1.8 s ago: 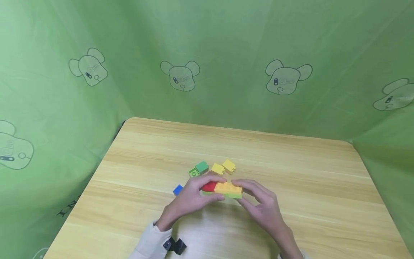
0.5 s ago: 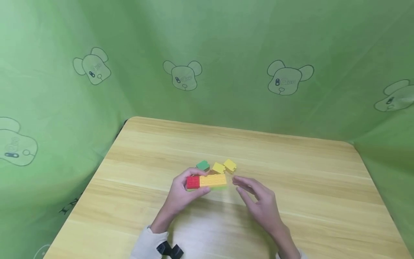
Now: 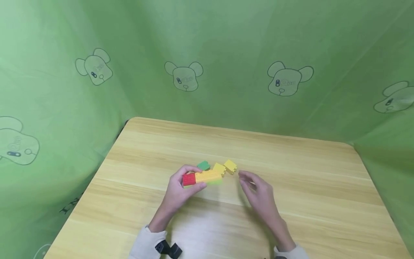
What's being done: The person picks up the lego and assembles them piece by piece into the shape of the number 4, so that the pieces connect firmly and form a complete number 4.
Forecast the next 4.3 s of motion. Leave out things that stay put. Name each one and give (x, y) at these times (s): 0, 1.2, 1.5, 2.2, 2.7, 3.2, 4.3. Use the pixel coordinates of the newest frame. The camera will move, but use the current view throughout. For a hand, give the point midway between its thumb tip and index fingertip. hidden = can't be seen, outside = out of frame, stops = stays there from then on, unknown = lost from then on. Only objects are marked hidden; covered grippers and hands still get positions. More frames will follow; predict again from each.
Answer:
red, orange and lime lego assembly: (202, 178) (203, 176) (202, 177) (202, 175) (204, 171) (206, 167) (213, 171)
yellow lego brick: (230, 166) (230, 166) (230, 165) (232, 167) (234, 168) (234, 172) (226, 183)
left hand: (214, 177) (214, 174) (213, 176) (213, 173) (215, 171) (218, 165) (227, 169)
right hand: (249, 177) (243, 168) (243, 168) (245, 170) (246, 171) (245, 169) (237, 173)

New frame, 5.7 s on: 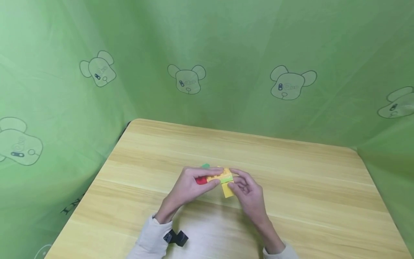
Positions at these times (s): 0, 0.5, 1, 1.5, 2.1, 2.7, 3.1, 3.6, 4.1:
red, orange and lime lego assembly: (214, 178) (214, 177) (218, 169) (215, 166) (212, 164) (210, 162) (209, 162) (206, 159) (203, 156)
yellow lego brick: (228, 189) (228, 188) (230, 182) (228, 181) (224, 178) (222, 177) (221, 177) (218, 174) (215, 171)
left hand: (230, 178) (231, 176) (224, 168) (220, 165) (217, 162) (214, 160) (214, 160) (212, 156) (208, 150)
right hand: (240, 177) (240, 175) (246, 169) (247, 167) (238, 169) (234, 172) (233, 172) (238, 173) (237, 174)

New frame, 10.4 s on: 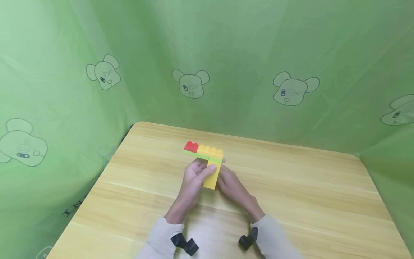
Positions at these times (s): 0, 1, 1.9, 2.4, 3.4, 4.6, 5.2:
red, orange and lime lego assembly: (204, 150) (204, 154) (214, 161) (216, 162) (214, 163) (207, 157) (208, 159)
yellow lego brick: (213, 168) (216, 171) (224, 178) (225, 180) (224, 182) (219, 174) (219, 175)
yellow lego brick: (210, 182) (212, 187) (220, 192) (221, 193) (220, 195) (215, 187) (215, 188)
dark green lego brick: hidden hidden (237, 150) (233, 155) (231, 157) (222, 150) (223, 152)
left hand: (225, 159) (228, 160) (237, 168) (238, 169) (237, 170) (229, 164) (230, 164)
right hand: (221, 169) (224, 169) (251, 147) (245, 150) (239, 154) (226, 180) (230, 176)

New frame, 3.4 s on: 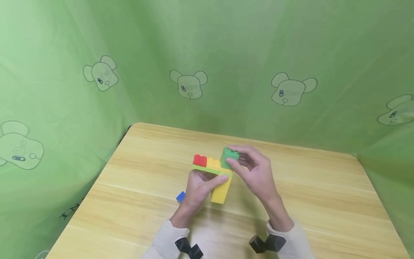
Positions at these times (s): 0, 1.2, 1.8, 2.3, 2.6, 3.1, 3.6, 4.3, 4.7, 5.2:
red, orange and lime lego assembly: (213, 164) (206, 158) (207, 160) (208, 160) (209, 161) (212, 163) (214, 164) (214, 165) stops
yellow lego brick: (223, 183) (217, 175) (217, 176) (218, 177) (220, 177) (222, 181) (224, 183) (225, 184) stops
yellow lego brick: (219, 196) (214, 188) (214, 189) (215, 190) (216, 191) (218, 193) (220, 195) (221, 195) stops
dark green lego brick: (230, 158) (221, 151) (221, 153) (223, 153) (224, 154) (227, 157) (230, 160) (231, 161) stops
brown lego brick: hidden hidden hidden (235, 157) (238, 148) (240, 143) (235, 146) (234, 147) (236, 149) (236, 150)
left hand: (235, 171) (228, 165) (229, 165) (230, 166) (232, 167) (235, 170) (236, 171) stops
right hand: (238, 155) (224, 181) (229, 177) (241, 157) (251, 147) (255, 143) (248, 147) (241, 156) stops

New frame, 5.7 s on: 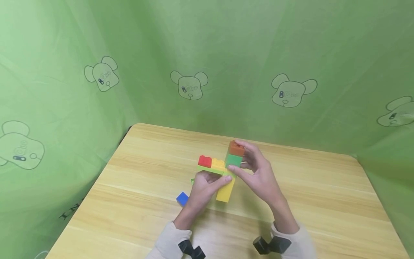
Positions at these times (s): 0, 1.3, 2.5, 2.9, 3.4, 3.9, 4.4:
red, orange and lime lego assembly: (218, 165) (227, 158) (226, 160) (227, 160) (225, 165) (224, 168) (223, 168)
yellow lego brick: (227, 183) (234, 176) (234, 179) (234, 179) (234, 183) stops
yellow lego brick: (223, 195) (229, 188) (230, 190) (230, 191) (230, 195) stops
dark green lego brick: (234, 160) (244, 155) (243, 157) (243, 158) (241, 160) (239, 163) (238, 164)
brown lego brick: (236, 148) (248, 143) (246, 144) (247, 145) (243, 147) (241, 149) (240, 150)
blue lego brick: (182, 199) (182, 199) (186, 193) (193, 178) (193, 158) (204, 150) (212, 155)
left hand: (240, 173) (214, 167) (200, 195) (206, 175) (202, 153) (210, 144) (222, 149)
right hand: (243, 154) (254, 151) (252, 153) (253, 153) (251, 155) (249, 157) (248, 158)

